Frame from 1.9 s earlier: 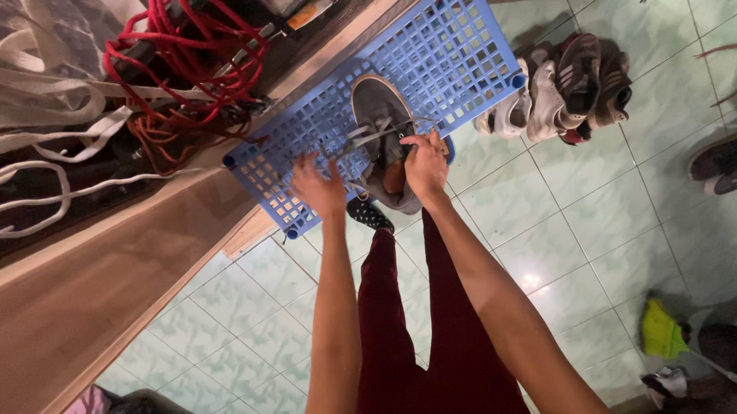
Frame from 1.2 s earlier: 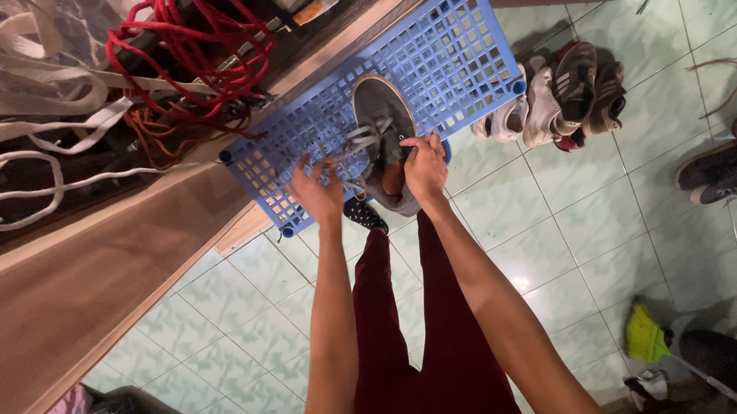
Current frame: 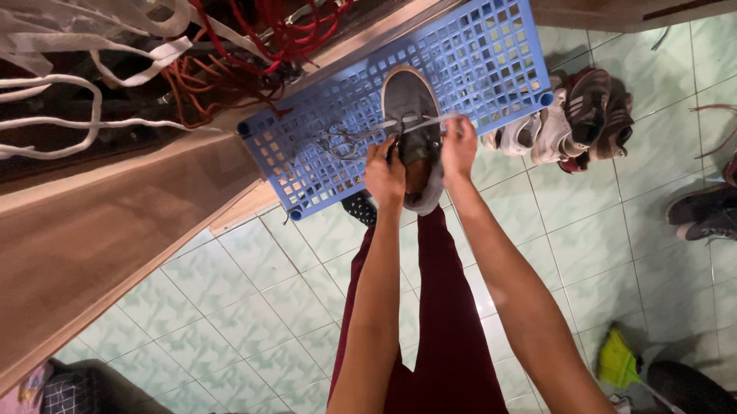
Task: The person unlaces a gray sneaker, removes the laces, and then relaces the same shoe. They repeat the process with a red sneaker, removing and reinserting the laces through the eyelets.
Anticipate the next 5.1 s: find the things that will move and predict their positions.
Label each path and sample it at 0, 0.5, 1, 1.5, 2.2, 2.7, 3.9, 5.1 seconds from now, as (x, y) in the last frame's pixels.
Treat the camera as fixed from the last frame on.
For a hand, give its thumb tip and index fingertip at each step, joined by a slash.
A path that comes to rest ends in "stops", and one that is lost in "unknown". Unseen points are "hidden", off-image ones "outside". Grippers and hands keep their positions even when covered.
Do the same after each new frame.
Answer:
gray shoelace: (386, 130) (370, 132) (394, 129) (391, 128) (411, 129) (428, 127) (408, 135) (402, 121)
right hand: (443, 123)/(446, 120) (414, 136)/(405, 115) (460, 123)/(457, 126) (410, 139)/(414, 120) (448, 123)/(446, 124) (491, 115)/(494, 115) (420, 153)/(426, 152) (408, 143)/(423, 120)

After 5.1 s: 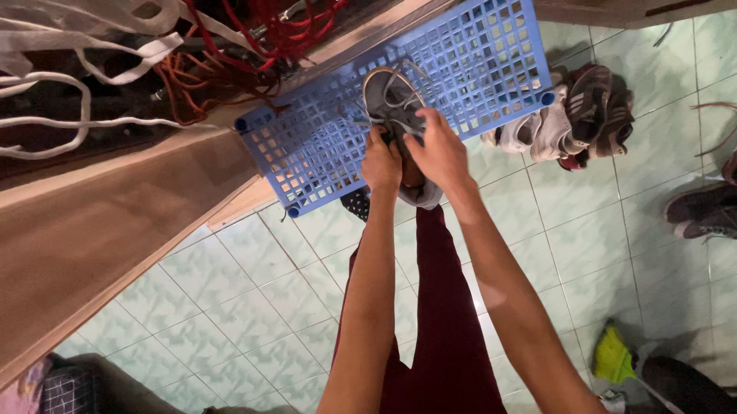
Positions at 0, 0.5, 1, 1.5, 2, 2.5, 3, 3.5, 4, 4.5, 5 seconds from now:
gray shoelace: (401, 113) (397, 114) (395, 119) (404, 161) (406, 143) (402, 128) (401, 138) (411, 158) (463, 164) (409, 117) (408, 139)
left hand: (394, 142)/(381, 131) (396, 142)/(382, 132) (396, 145)/(382, 133) (395, 144)/(379, 131) (396, 144)/(383, 132) (393, 143)/(387, 140) (401, 147)/(385, 140) (401, 149)/(387, 140) (388, 147)/(381, 144) (401, 146)/(383, 118) (401, 157)/(383, 115)
right hand: (407, 135)/(422, 112) (406, 134)/(415, 129) (400, 153)/(408, 156) (417, 211)/(419, 208) (408, 131)/(430, 118) (395, 138)/(402, 138) (408, 144)/(407, 145) (424, 172)/(419, 171) (498, 131)/(484, 139) (399, 128)/(408, 126) (407, 163)/(410, 160)

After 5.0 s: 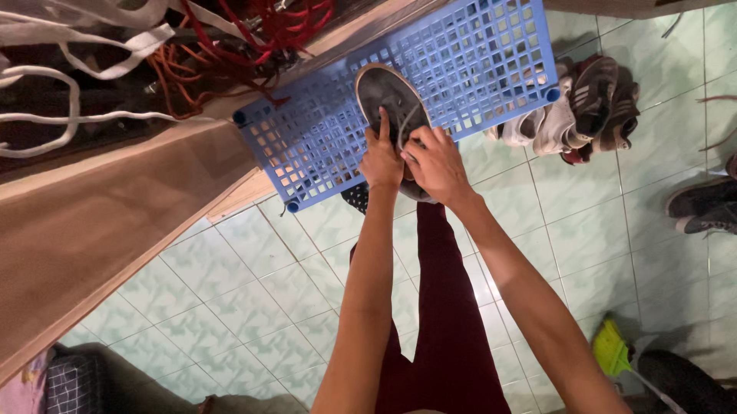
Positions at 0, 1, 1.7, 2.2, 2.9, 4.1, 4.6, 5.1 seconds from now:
gray sneaker with white sole: (397, 127) (413, 141) stops
gray shoelace: (405, 132) (408, 192) (397, 329) (409, 380) outside hidden hidden hidden
left hand: (400, 150)/(380, 107) (402, 234)/(366, 193) (410, 314)/(406, 287) (392, 379)/(388, 364) outside (217, 244)/(181, 139) (252, 238)/(229, 133) unknown
right hand: (404, 158)/(407, 155) (421, 206)/(422, 188) (397, 342)/(396, 317) (438, 320)/(448, 293) (418, 290)/(405, 243) unknown

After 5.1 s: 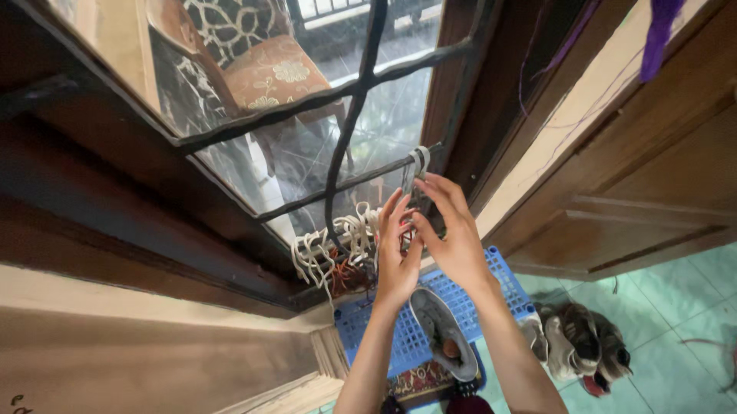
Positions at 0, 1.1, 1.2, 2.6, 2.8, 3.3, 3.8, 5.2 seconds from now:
gray sneaker with white sole: (442, 334) (433, 309) (433, 313) (608, 362) (610, 349) (627, 324) stops
left hand: (421, 233)/(408, 197) (445, 345)/(424, 334) (441, 351)/(426, 339) (569, 385)/(560, 366) (565, 375)/(558, 355) (566, 380)/(565, 364) (538, 400)/(532, 395) outside
right hand: (416, 217)/(419, 185) (453, 329)/(457, 319) (451, 331)/(457, 320) (587, 391)/(587, 386) (587, 373)/(593, 367) (570, 378)/(575, 375) outside outside

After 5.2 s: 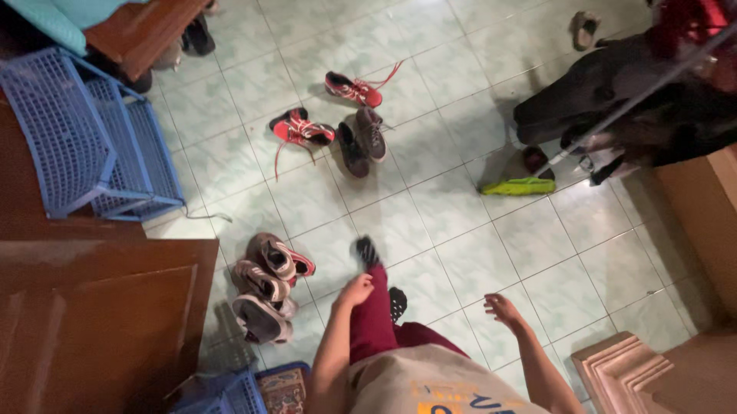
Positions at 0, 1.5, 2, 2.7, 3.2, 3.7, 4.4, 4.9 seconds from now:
gray sneaker with gray laces: (370, 133) (370, 133) (396, 125) (418, 112) (420, 160) (387, 242) (369, 344) (359, 404)
left hand: (377, 282)/(373, 273) (412, 163)/(408, 161) (416, 146)/(412, 139) (437, 140)/(434, 134) (443, 167)/(429, 165) (417, 247)/(405, 244) (379, 340)/(370, 334) (372, 395)/(372, 394)
right hand: (480, 289)/(476, 288) (432, 151)/(430, 149) (414, 135)/(416, 131) (440, 133)/(445, 123) (432, 136)/(426, 136) (406, 228)/(402, 223) (376, 341)/(374, 333) (356, 388)/(352, 362)

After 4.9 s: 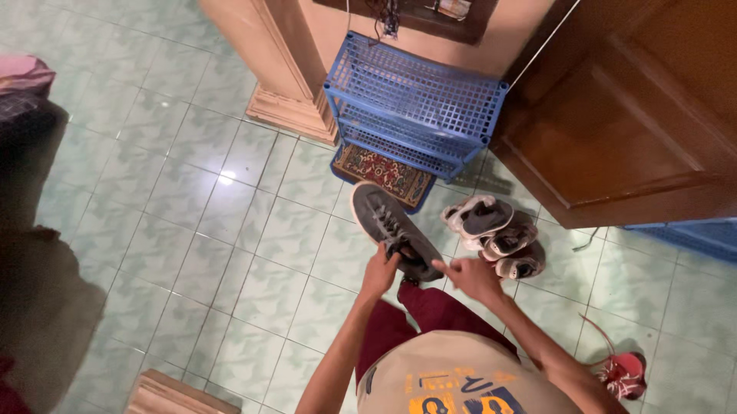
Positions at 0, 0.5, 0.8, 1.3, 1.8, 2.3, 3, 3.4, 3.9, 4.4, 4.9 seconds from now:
gray sneaker with gray laces: (397, 231) (411, 178) (439, 115) (450, 73) (461, 54) (464, 54) (462, 58) (474, 51) (479, 46) (485, 43) (480, 52)
left hand: (396, 255)/(383, 242) (401, 187)/(397, 176) (430, 130)/(426, 121) (436, 94)/(429, 85) (442, 69)/(441, 52) (447, 53)/(443, 54) (425, 75)/(415, 53) (460, 65)/(459, 59) (464, 51)/(463, 46) (478, 54)/(486, 34) (455, 63)/(450, 59)
right hand: (437, 267)/(459, 284) (406, 200)/(425, 184) (441, 140)/(450, 141) (453, 85)/(458, 91) (455, 69)/(461, 65) (478, 70)/(474, 72) (455, 80)/(469, 72) (472, 73)/(483, 63) (476, 73)/(489, 65) (471, 71)/(479, 56) (468, 72)/(473, 74)

